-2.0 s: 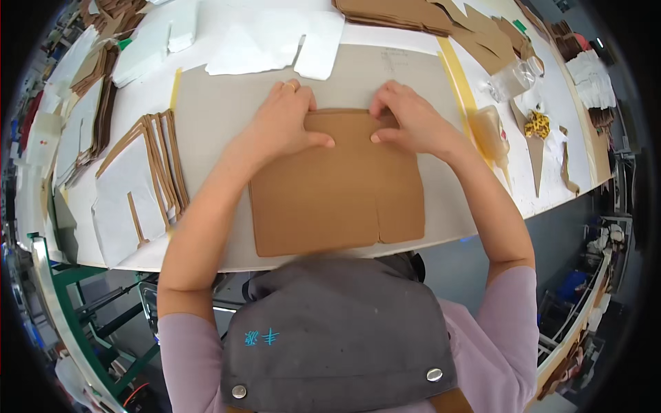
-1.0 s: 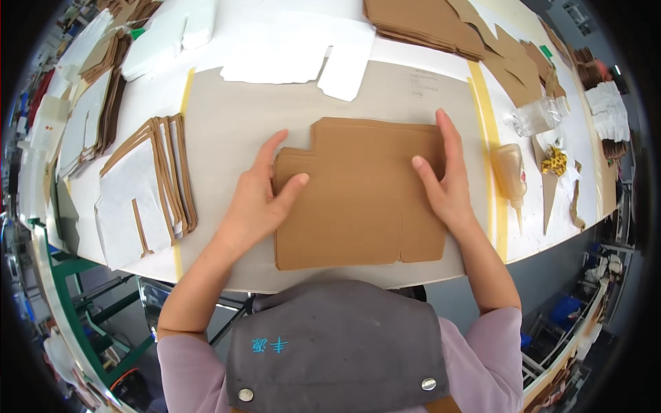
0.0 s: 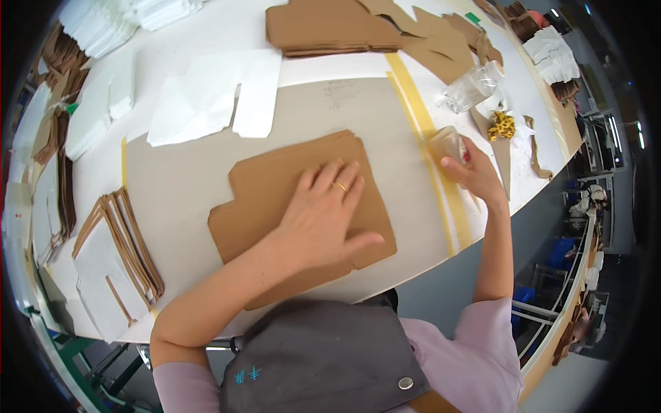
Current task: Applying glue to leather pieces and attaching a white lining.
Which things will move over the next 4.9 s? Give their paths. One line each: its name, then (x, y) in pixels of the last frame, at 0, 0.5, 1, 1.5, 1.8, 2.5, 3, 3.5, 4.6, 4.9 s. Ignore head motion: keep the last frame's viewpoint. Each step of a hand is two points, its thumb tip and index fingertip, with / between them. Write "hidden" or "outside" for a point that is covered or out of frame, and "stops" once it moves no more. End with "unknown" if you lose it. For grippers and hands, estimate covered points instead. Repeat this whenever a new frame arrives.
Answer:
glue squeeze bottle: (448, 151) (477, 160) (425, 175) (429, 178) (426, 180) (329, 181) (319, 212) (303, 235) (416, 105) (441, 162)
left hand: (370, 240)/(356, 172) (333, 260)/(325, 199) (258, 250)/(256, 226) (211, 231)/(215, 218) (208, 231)/(211, 218) (201, 223)/(201, 214) (188, 211)/(188, 204) (176, 197)/(178, 190) stops
right hand: (443, 161)/(454, 141) (502, 178)/(481, 135) (434, 187)/(439, 169) (435, 191)/(443, 171) (430, 194)/(443, 174) (331, 209)/(353, 161) (326, 241)/(342, 181) (323, 257)/(315, 192) (425, 102)/(418, 90) (446, 165)/(439, 142)

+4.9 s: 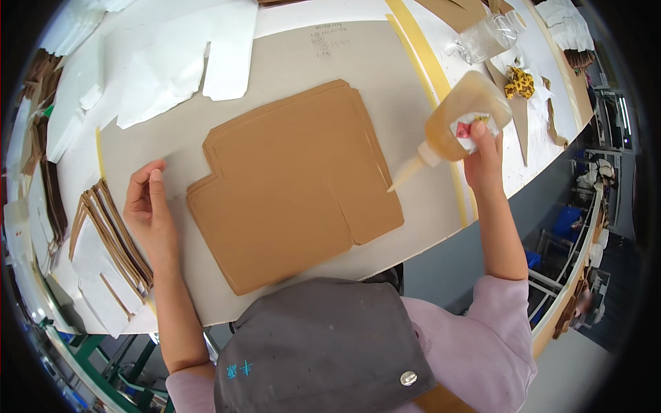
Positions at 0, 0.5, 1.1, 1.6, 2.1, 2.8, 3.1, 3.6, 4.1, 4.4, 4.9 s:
glue squeeze bottle: (464, 120) (460, 199) (442, 155) (432, 145) (447, 226) (493, 97) (457, 91) stops
white lining sheet: (196, 57) (196, 57) (196, 57) (196, 57) (196, 57) (196, 57) (196, 57) (186, 61) (184, 63) (188, 64) hidden
left hand: (155, 172)/(161, 163) (154, 170)/(159, 161) (161, 170)/(166, 161) (166, 170)/(170, 164) (155, 172)/(161, 162) (194, 180)/(195, 172) (197, 169)/(194, 157) (157, 88)/(155, 69) (136, 120)/(140, 90) (137, 100)/(147, 90) unknown
right hand: (469, 124)/(459, 95) (474, 221)/(464, 165) (444, 172)/(446, 122) (437, 159)/(447, 119) (451, 242)/(455, 196) (505, 95)/(493, 78) (415, 88)/(423, 47) (187, 72)/(197, 53) (269, 77)/(246, 75) (251, 62)/(255, 58) unknown

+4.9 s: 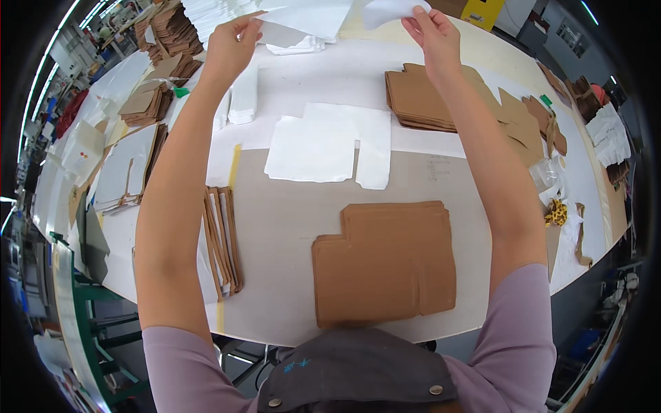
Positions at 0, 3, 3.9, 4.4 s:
white lining sheet: (325, 14) (386, 250) stops
left hand: (256, 24)/(258, 19) (336, 270)/(341, 256) (329, 271)/(335, 256) (327, 274)/(332, 256)
right hand: (416, 6)/(411, 12) (446, 256)/(442, 230) stops

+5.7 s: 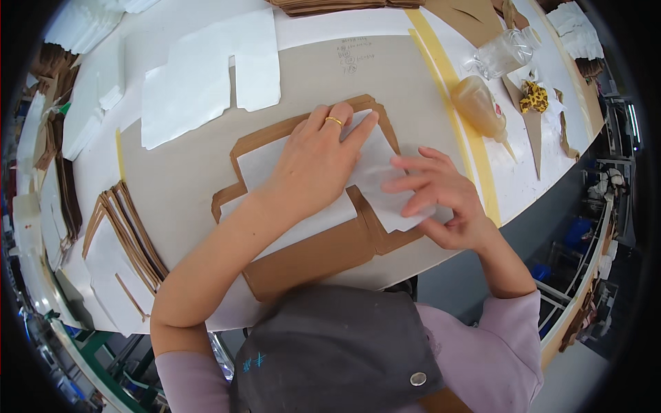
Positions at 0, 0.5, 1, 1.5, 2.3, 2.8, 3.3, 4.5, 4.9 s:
white lining sheet: (336, 186) (332, 195) (335, 191) (335, 191) (333, 190) (310, 184) (303, 194) (306, 211) (321, 207)
left hand: (346, 155)/(365, 117) (359, 166)/(377, 137) (362, 170)/(378, 134) (364, 171)/(376, 132) (368, 180)/(380, 137) (318, 236)/(284, 179) (311, 253)/(272, 178) (279, 314)/(294, 268) (348, 224)/(336, 147)
right hand: (412, 212)/(412, 208) (408, 236)/(406, 231) (407, 236)/(402, 231) (409, 237)/(400, 231) (409, 253)/(404, 242) (350, 215)/(325, 157) (328, 221)/(300, 157) (364, 274)/(345, 198) (389, 167)/(382, 124)

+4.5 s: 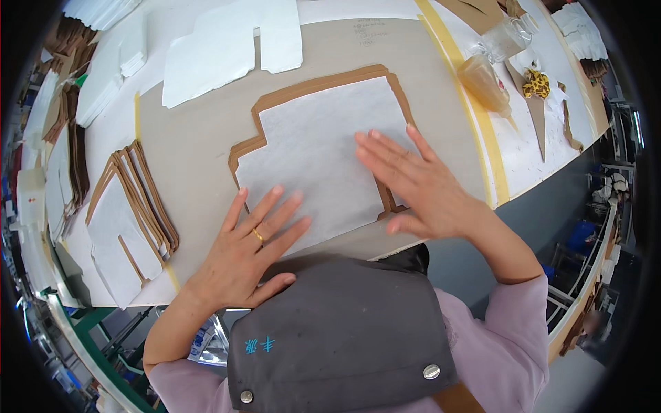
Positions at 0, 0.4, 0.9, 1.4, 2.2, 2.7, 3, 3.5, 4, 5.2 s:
single brown leather piece: (325, 165) (325, 165) (336, 164) (333, 170) (132, 233) (123, 234) stops
glue squeeze bottle: (484, 86) (484, 86) (484, 86) (484, 86) (484, 86) (484, 86) (478, 86) (498, 101) (482, 118) (371, 91)
white lining sheet: (323, 165) (337, 164) (337, 162) (333, 172) (129, 240) (122, 236) stops
left hand: (288, 278)/(308, 225) (363, 183)/(354, 107) (315, 171)/(306, 118) (286, 168)/(277, 139) (99, 239)/(91, 234) (95, 266)/(82, 264) (152, 201)/(131, 179) (250, 134)/(245, 105) (238, 146)/(239, 120) (237, 139)/(232, 116)
right hand: (380, 230)/(362, 153) (402, 133)/(395, 94) (381, 79)/(382, 77) (418, 105)/(413, 61) (139, 176)/(125, 141) (499, 61)/(509, 43) (486, 90)/(486, 80) (506, 124)/(499, 97) (486, 129)/(490, 118) (377, 115)/(400, 77)

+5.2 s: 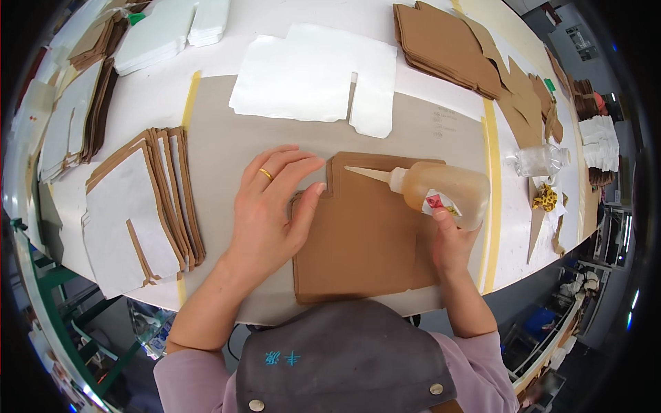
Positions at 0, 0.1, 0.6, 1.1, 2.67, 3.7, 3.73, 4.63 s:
glue squeeze bottle: (440, 192) (443, 193) (410, 210) (398, 258) (507, 254) (504, 246) (506, 245) (485, 244)
left hand: (311, 186)/(316, 164) (308, 182)/(316, 161) (301, 171)/(305, 151) (302, 160)/(306, 144) (287, 153)/(289, 140) (293, 159)/(295, 150) (293, 160)/(297, 151) (298, 162)/(302, 153)
right hand: (431, 208)/(455, 177) (438, 210)/(458, 180) (410, 226)/(424, 190) (402, 281)/(410, 228) (503, 260)/(507, 238) (507, 254)/(505, 231) (506, 254)/(504, 231) (482, 251)/(493, 228)

